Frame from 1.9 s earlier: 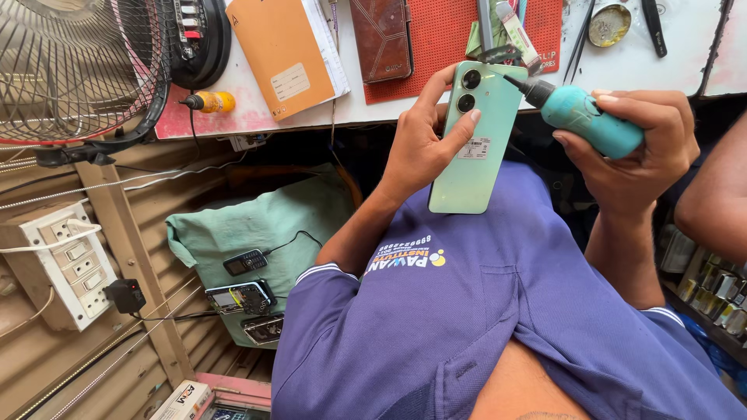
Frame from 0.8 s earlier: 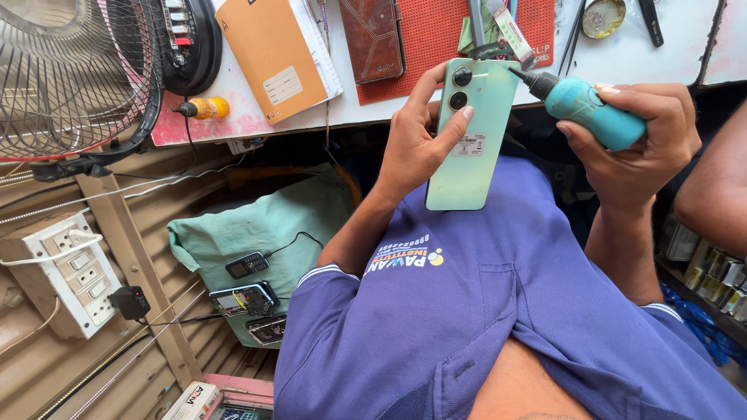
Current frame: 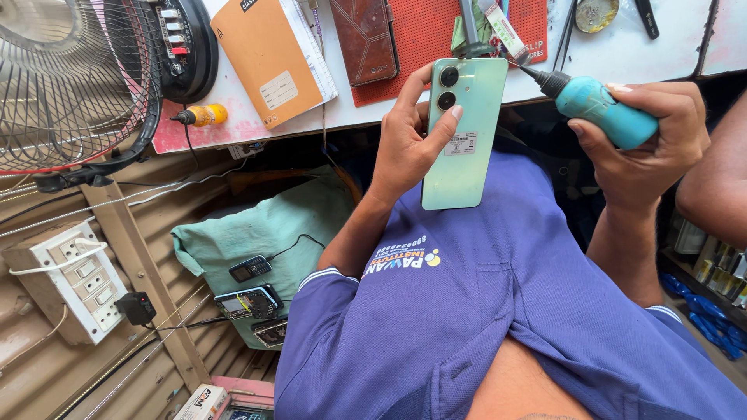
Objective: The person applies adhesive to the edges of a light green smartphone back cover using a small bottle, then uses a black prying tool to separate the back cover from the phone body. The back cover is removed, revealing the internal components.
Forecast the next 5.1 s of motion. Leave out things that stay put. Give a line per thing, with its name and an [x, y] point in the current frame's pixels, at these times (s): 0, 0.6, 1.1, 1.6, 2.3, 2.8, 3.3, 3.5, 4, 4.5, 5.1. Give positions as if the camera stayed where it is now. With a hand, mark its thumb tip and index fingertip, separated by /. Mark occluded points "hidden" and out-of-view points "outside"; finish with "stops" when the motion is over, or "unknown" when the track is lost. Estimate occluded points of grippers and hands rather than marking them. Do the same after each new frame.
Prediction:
light green smartphone: [465, 134] [468, 136] [481, 129] [495, 133] [443, 199] [442, 200] [442, 204] [442, 205] stops
dark razor blade: [474, 50] [478, 53] [502, 46] [564, 51] [517, 148] [514, 150] [518, 156] [518, 158] [518, 165] [520, 168] [521, 178]
left hand: [458, 112]/[445, 64] [462, 112]/[447, 53] [475, 97]/[469, 47] [510, 104]/[522, 39] [472, 170]/[492, 126] [471, 171]/[492, 129] [473, 176]/[494, 137] [472, 178]/[494, 139] [474, 181]/[495, 143] stops

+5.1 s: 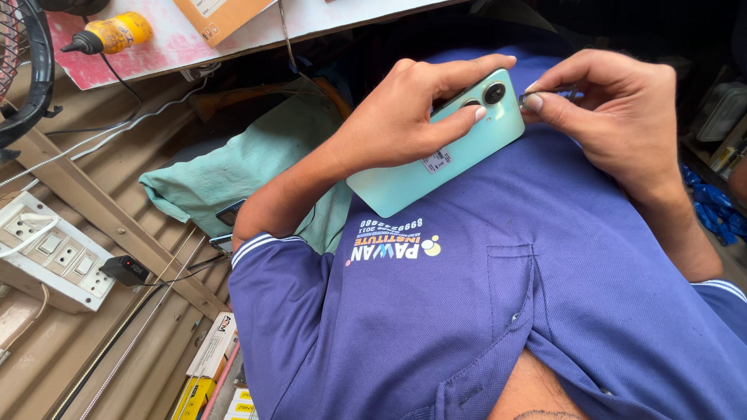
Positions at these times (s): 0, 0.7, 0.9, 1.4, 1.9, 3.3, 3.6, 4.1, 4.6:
light green smartphone: [437, 149] [433, 144] [435, 139] [510, 89] [498, 99] [509, 101] stops
dark razor blade: [547, 96] [554, 77] [562, 72] [682, 2] [599, 9] [579, 1] stops
left hand: [477, 111]/[511, 51] [465, 107]/[497, 49] [472, 94]/[500, 32] [489, 63]/outside [498, 40]/[469, 21] [513, 35]/outside [511, 34]/outside [525, 38]/outside [526, 36]/outside
right hand: [528, 98]/[533, 89] [544, 76]/[549, 64] [556, 64]/[559, 57] outside [598, 8]/outside [576, 13]/outside [580, 15]/[601, 2] [584, 26]/[610, 12] [583, 18]/[610, 14]

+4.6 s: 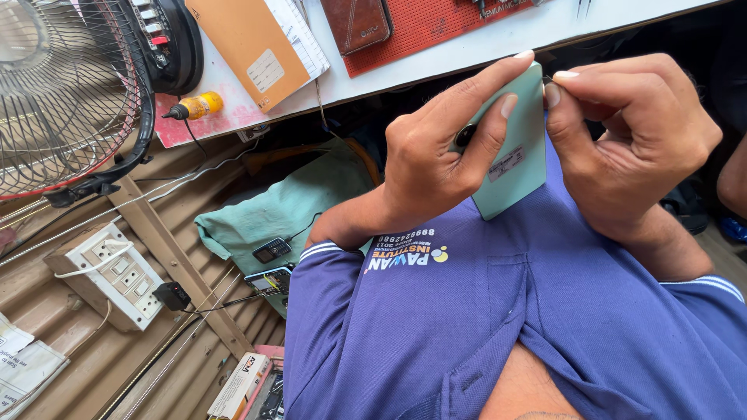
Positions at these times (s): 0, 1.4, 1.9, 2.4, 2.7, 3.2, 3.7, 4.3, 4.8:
light green smartphone: [505, 145] [509, 144] [482, 135] [474, 127] [480, 123] [489, 128] stops
teal squeeze bottle with black nozzle: hidden hidden hidden outside [632, 117] [605, 130] [603, 134] [607, 137] [608, 138]
dark razor blade: [551, 81] [571, 82] [521, 66] [503, 49] [512, 44] [532, 52] stops
left hand: [511, 101]/[517, 62] [513, 102]/[524, 66] [465, 79]/[468, 49] [451, 67]/[452, 46] [456, 62]/[460, 40] [473, 68]/[475, 52] stops
right hand: [553, 89]/[572, 86] [566, 81]/[583, 73] unknown

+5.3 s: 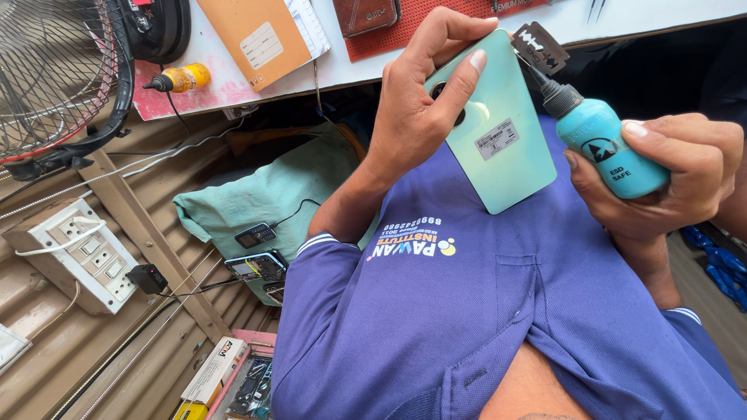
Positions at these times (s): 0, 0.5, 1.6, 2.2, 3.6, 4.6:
light green smartphone: [491, 124] [491, 121] [491, 122] [489, 118] [482, 113] [462, 113]
teal squeeze bottle with black nozzle: [607, 145] [611, 152] [606, 156] [607, 176] [609, 210] [606, 237]
dark razor blade: [540, 48] [538, 45] [538, 47] [536, 44] [525, 35] [482, 31]
left hand: [480, 58]/[485, 42] [478, 54]/[483, 37] [477, 57]/[484, 39] [476, 53]/[483, 34] [463, 47]/[468, 28] [429, 46]/[434, 29]
right hand: [574, 147]/[635, 127] [577, 156]/[636, 138] [573, 160]/[631, 144] [575, 176]/[630, 165] [574, 213]/[630, 198] [579, 247]/[629, 228]

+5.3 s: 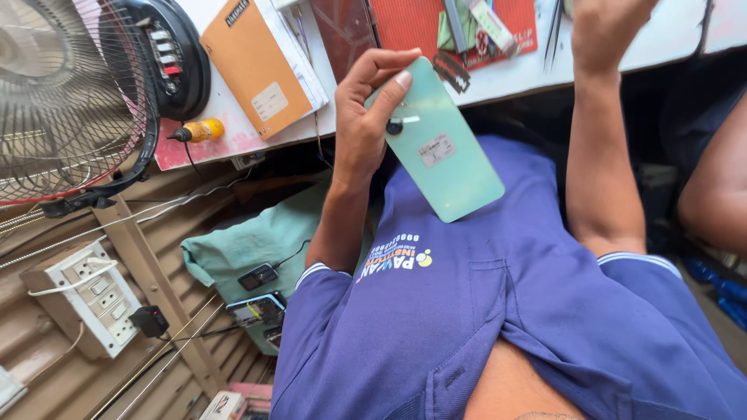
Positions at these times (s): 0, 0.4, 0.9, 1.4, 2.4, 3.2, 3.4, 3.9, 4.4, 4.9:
light green smartphone: [434, 139] [436, 140] [451, 147] [455, 150] [454, 159] [461, 157] stops
dark razor blade: [451, 71] [463, 73] [495, 79] [501, 81] [511, 100] [513, 99] [518, 102] [506, 105] [518, 100] [518, 100]
left hand: [407, 79]/[415, 59] [412, 77]/[425, 57] [442, 87]/[454, 67] [451, 96]/[457, 76] [467, 121]/[465, 90] [474, 119]/[471, 90] [475, 120]/[472, 89] [477, 121]/[476, 89] stops

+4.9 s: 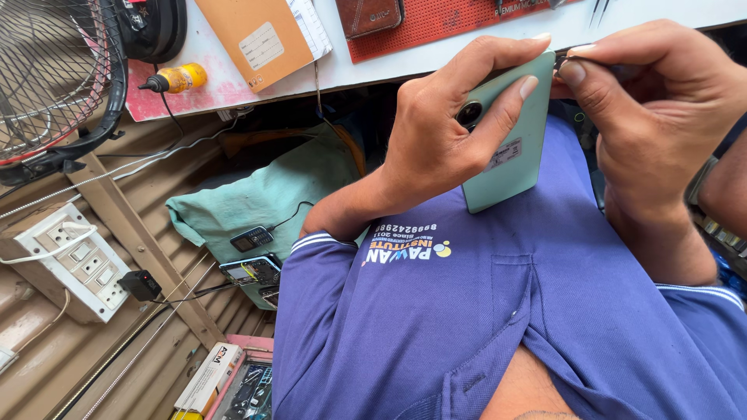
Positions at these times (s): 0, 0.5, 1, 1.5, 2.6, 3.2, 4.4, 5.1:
dark razor blade: [577, 60] [577, 64] [596, 65] [602, 71] [564, 86] [560, 87] [575, 86] [583, 91]
left hand: [526, 87]/[537, 44] [530, 89]/[540, 52] [539, 95]/[551, 57] [536, 90]/[546, 54] [530, 94]/[539, 59] [532, 96]/[541, 60] [529, 93]/[538, 62] [540, 101]/[549, 68]
right hand: [568, 61]/[586, 57] [568, 67]/[582, 65] [575, 73]/[591, 66] [577, 63]/[590, 62] [576, 104]/[584, 94] [565, 94]/[586, 87] [558, 86]/[577, 81] [570, 92]/[581, 84]

